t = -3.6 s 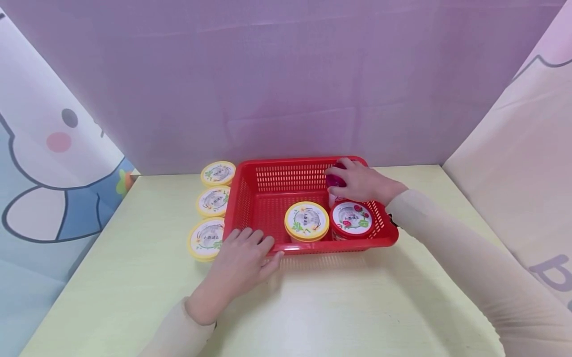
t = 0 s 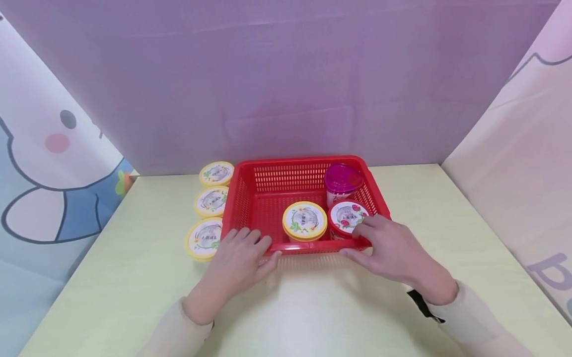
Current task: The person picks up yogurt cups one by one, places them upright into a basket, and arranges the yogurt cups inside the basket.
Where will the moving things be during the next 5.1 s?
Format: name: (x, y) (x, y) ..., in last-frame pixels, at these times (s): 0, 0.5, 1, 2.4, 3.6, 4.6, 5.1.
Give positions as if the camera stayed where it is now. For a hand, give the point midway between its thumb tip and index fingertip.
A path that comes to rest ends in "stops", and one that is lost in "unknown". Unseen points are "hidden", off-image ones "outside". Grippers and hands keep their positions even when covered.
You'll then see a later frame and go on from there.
left hand: (271, 255) (272, 254) (271, 254) (269, 254) (248, 230) (218, 235) (216, 239)

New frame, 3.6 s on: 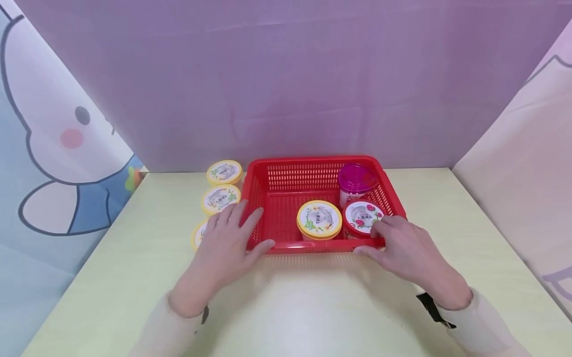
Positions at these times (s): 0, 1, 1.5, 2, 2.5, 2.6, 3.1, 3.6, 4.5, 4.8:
yogurt cup with yellow-rimmed lid: (214, 241) (214, 241) (217, 240) (217, 239) (218, 241) (218, 240) (217, 240) (210, 238) (207, 221) (208, 213)
left hand: (264, 229) (233, 232) (230, 237) (232, 235) (236, 235) (237, 235) (234, 235) (222, 231) (223, 212) (224, 205)

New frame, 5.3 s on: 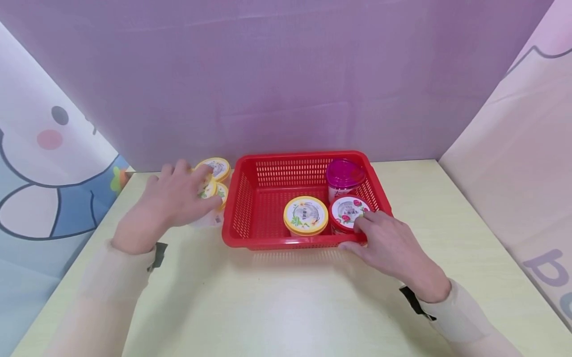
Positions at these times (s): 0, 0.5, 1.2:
yogurt cup with yellow-rimmed lid: (198, 196) (211, 183) (234, 170)
left hand: (212, 189) (225, 176) (247, 164)

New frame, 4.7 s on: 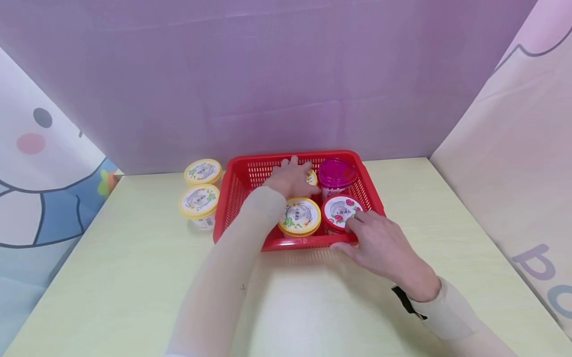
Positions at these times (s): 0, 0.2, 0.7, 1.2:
left hand: (312, 179) (313, 178) (315, 173) (312, 163)

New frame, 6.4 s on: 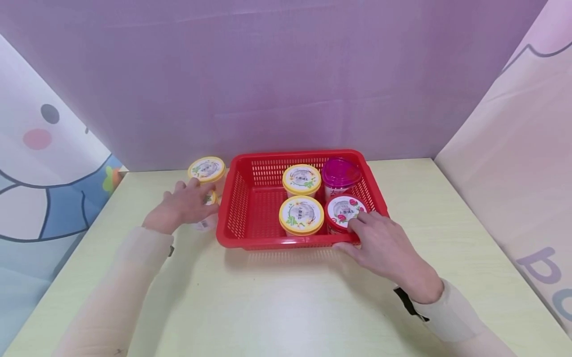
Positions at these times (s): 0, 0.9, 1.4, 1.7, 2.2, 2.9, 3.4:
yogurt cup with yellow-rimmed lid: (202, 205) (199, 200) (198, 189) (199, 182) (202, 169) (220, 163) (236, 162)
left hand: (216, 199) (211, 191) (210, 178) (212, 172) (216, 160) (234, 152) (251, 153)

